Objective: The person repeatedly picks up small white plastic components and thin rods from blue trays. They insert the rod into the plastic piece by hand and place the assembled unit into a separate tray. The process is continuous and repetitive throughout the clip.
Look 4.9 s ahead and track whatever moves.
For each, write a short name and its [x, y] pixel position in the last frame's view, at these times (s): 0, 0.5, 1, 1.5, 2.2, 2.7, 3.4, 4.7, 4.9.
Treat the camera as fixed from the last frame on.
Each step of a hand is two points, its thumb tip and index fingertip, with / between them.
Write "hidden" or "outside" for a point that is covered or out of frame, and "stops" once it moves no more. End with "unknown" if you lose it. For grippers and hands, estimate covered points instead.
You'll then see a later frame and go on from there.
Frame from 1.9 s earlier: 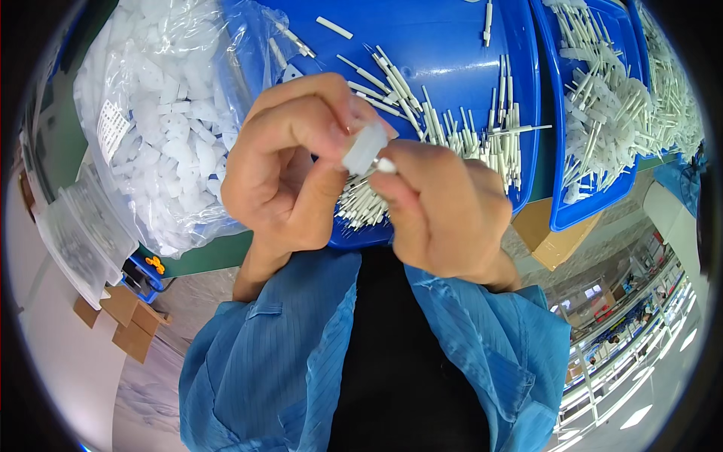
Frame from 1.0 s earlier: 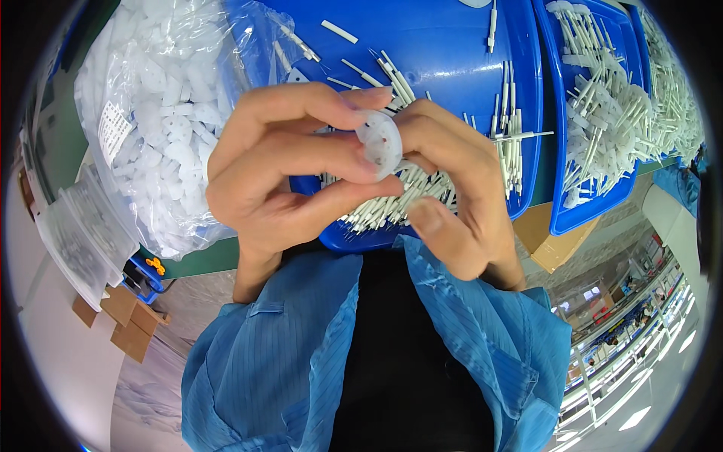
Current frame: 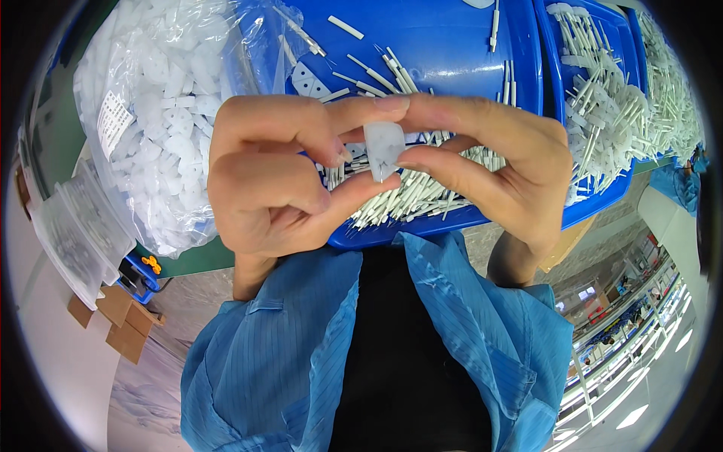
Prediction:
white half-round plastic piece: [384, 148] [377, 151] [317, 95] [334, 93] [346, 99] [366, 113] [391, 151] [410, 145] [395, 140]
thin white rod: hidden hidden [326, 163] [346, 173] [350, 170] hidden hidden hidden hidden
thin white rod: hidden hidden [420, 69] [377, 123] [385, 126] [392, 129] [399, 171] hidden hidden
left hand: [383, 183]/[320, 186] [382, 192]/[312, 160] [269, 114]/[281, 79] [302, 114]/[295, 79] [317, 120]/[306, 83] [352, 143]/[332, 99] [398, 192]/[354, 138] [395, 181]/[376, 150] [378, 157]/[355, 136]
right hand: [417, 155]/[413, 104] [428, 119]/[432, 86] [420, 78]/[424, 64] [378, 138]/[380, 124] [379, 147]/[386, 138] [389, 142]/[392, 137] [371, 176]/[386, 151] [418, 150]/[409, 144] [429, 107]/[416, 120]

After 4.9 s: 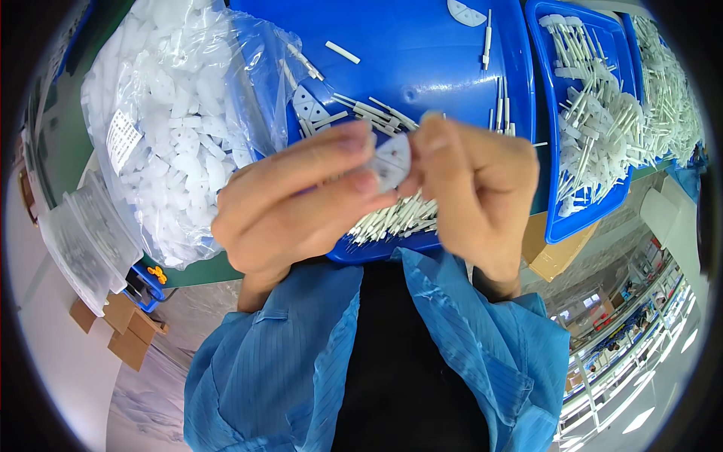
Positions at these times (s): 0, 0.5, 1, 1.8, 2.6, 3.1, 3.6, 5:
white half-round plastic piece: [390, 163] [337, 94] [350, 110] [355, 148] [367, 164] [359, 178] [367, 202] hidden
thin white rod: hidden [343, 149] [337, 177] hidden hidden hidden hidden hidden
thin white rod: hidden [361, 144] [354, 177] hidden [359, 223] hidden hidden hidden
thin white rod: hidden [403, 115] [390, 141] [382, 152] [381, 174] hidden hidden hidden
left hand: [374, 178]/[352, 160] [317, 121]/[307, 88] [322, 129]/[322, 93] [369, 176]/[337, 134] [361, 188]/[336, 147] [385, 207]/[348, 150] [381, 229]/[347, 202] [361, 171]/[371, 141]
right hand: [421, 130]/[410, 141] [426, 138]/[440, 130] [399, 162]/[404, 137] [380, 166]/[385, 148] [359, 182]/[380, 156] [385, 183]/[387, 150] [408, 186]/[380, 136] [427, 148]/[400, 98]

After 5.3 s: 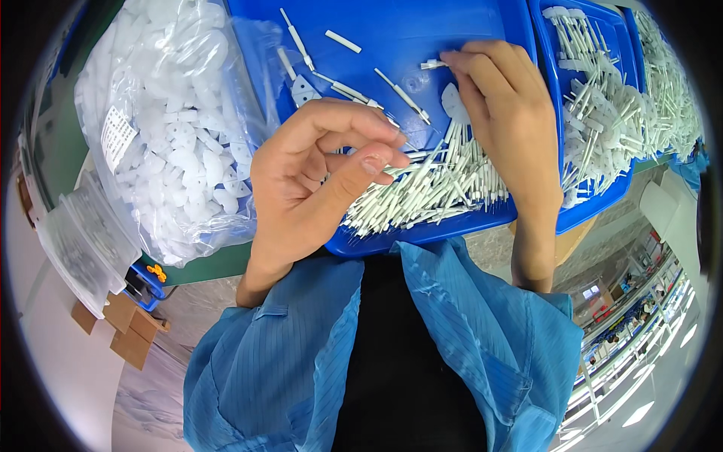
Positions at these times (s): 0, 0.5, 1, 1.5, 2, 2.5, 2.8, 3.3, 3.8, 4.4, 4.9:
white half-round plastic piece: [454, 104] [447, 113] [376, 144] [351, 119] [376, 129] [367, 165] [387, 191] [369, 169] [374, 160] [345, 139] [336, 113]
thin white rod: [438, 64] [464, 112] [417, 195] [380, 148] [397, 157] [391, 180] [399, 213] hidden hidden [359, 196] [326, 183]
thin white rod: [403, 96] [403, 96] [403, 96] [403, 96] [403, 96] [403, 96] [403, 96] [403, 96] [403, 96] [398, 92] [404, 180]
left hand: [374, 148]/[381, 126] [373, 151]/[377, 125] [375, 159]/[391, 97] [342, 138]/[333, 90] [354, 156]/[332, 126] [357, 171]/[340, 150] [372, 212]/[346, 178] [393, 210]/[355, 159] [393, 195]/[356, 163] [352, 175]/[321, 130] [296, 126]/[314, 93]
right hand: [470, 78]/[461, 55] [448, 119]/[466, 98] [390, 199]/[402, 149] [379, 162]/[381, 147] [390, 172]/[397, 165] [375, 200]/[384, 181] [355, 205]/[376, 190] [377, 196]/[374, 167] [385, 198]/[385, 174] [421, 114]/[430, 99] [376, 176]/[413, 149]

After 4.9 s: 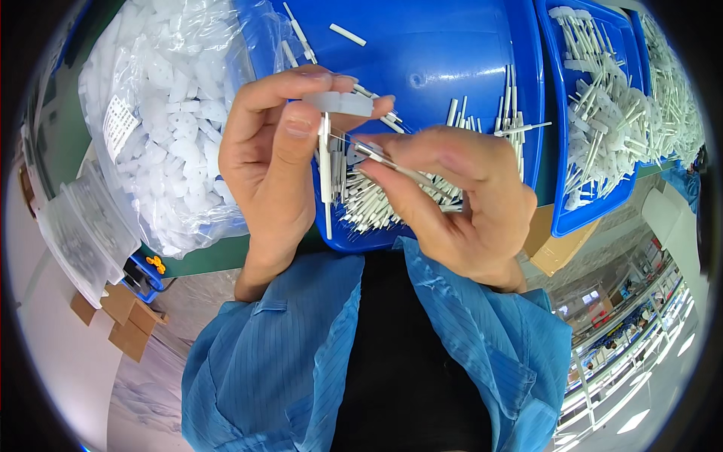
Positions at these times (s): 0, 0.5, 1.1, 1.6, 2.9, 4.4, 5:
white half-round plastic piece: [338, 104] [351, 101] [356, 113] [366, 126] [325, 117] [358, 125] [357, 140]
thin white rod: [325, 173] [349, 167] [350, 171] [368, 190] [328, 200] hidden hidden
thin white rod: [404, 171] [392, 142] [388, 142] [388, 139] [346, 193] [370, 161] [367, 212]
thin white rod: hidden hidden hidden hidden hidden [389, 131] [384, 152]
left hand: [298, 115]/[317, 84] [314, 113]/[326, 83] [329, 123]/[334, 87] [361, 156]/[338, 113] [300, 168]/[271, 109] [366, 161]/[333, 111] [361, 199]/[323, 134]
right hand: [377, 169]/[415, 142] [378, 154]/[394, 140] [393, 153]/[393, 169] [380, 160]/[375, 142] [384, 109]/[395, 101] [387, 148]/[387, 135] [366, 168]/[381, 147]

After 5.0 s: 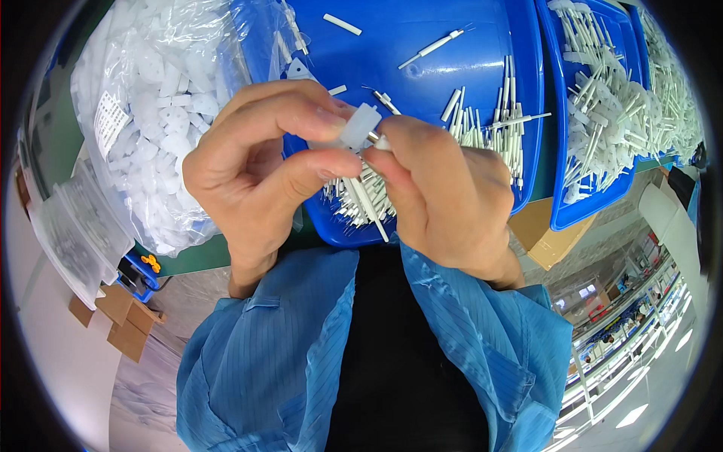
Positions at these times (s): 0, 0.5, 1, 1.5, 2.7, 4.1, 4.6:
white half-round plastic piece: [355, 129] [352, 157] [391, 133] [384, 141] hidden hidden hidden
white half-round plastic piece: hidden hidden hidden hidden [349, 85] [380, 157] [380, 139]
left hand: [360, 191]/[319, 123] [377, 190]/[330, 103] [375, 155]/[351, 146] [389, 166]/[382, 156] [348, 108]/[331, 57] [394, 218]/[354, 143] [392, 179]/[369, 169]
right hand: [364, 160]/[380, 137] [380, 153]/[381, 123] [399, 141]/[374, 119] [427, 130]/[399, 112] [418, 132]/[421, 103] [371, 178]/[377, 156] [400, 134]/[385, 148]

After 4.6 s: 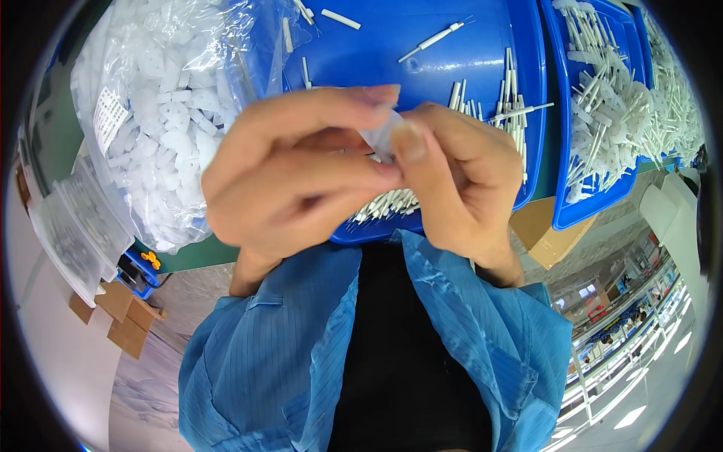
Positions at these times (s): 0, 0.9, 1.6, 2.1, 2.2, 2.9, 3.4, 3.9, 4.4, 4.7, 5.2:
white half-round plastic piece: [383, 136] [326, 83] [357, 95] [373, 94] [365, 91] [388, 98] [346, 111] [340, 99] [348, 93] [360, 112] [389, 146]
thin white rod: hidden [325, 167] [356, 171] [351, 156] [344, 163] [407, 177] [355, 177] [334, 173] [342, 171] [373, 179] [371, 213]
thin white rod: [433, 40] [386, 109] [386, 124] [431, 150] [398, 125] [414, 117] hidden hidden hidden hidden hidden
thin white rod: hidden hidden hidden hidden hidden hidden hidden [389, 127] [364, 130] [383, 127] [394, 168]
left hand: [395, 176]/[371, 166] [276, 103]/[300, 63] [328, 121]/[320, 82] [334, 113]/[340, 82] [324, 111]/[336, 80] [370, 145]/[348, 85] [341, 139]/[310, 86] [306, 113]/[303, 78] [315, 113]/[309, 80] [366, 150]/[331, 98] [384, 216]/[343, 136]
right hand: [403, 131]/[388, 145] [391, 130]/[396, 115] [391, 146]/[390, 145] [406, 147]/[407, 140] [404, 143]/[406, 136] [412, 138]/[410, 112] [529, 124]/[521, 98] [393, 149]/[395, 130] [362, 143]/[380, 145] [387, 145]/[389, 138] [359, 172]/[392, 153]

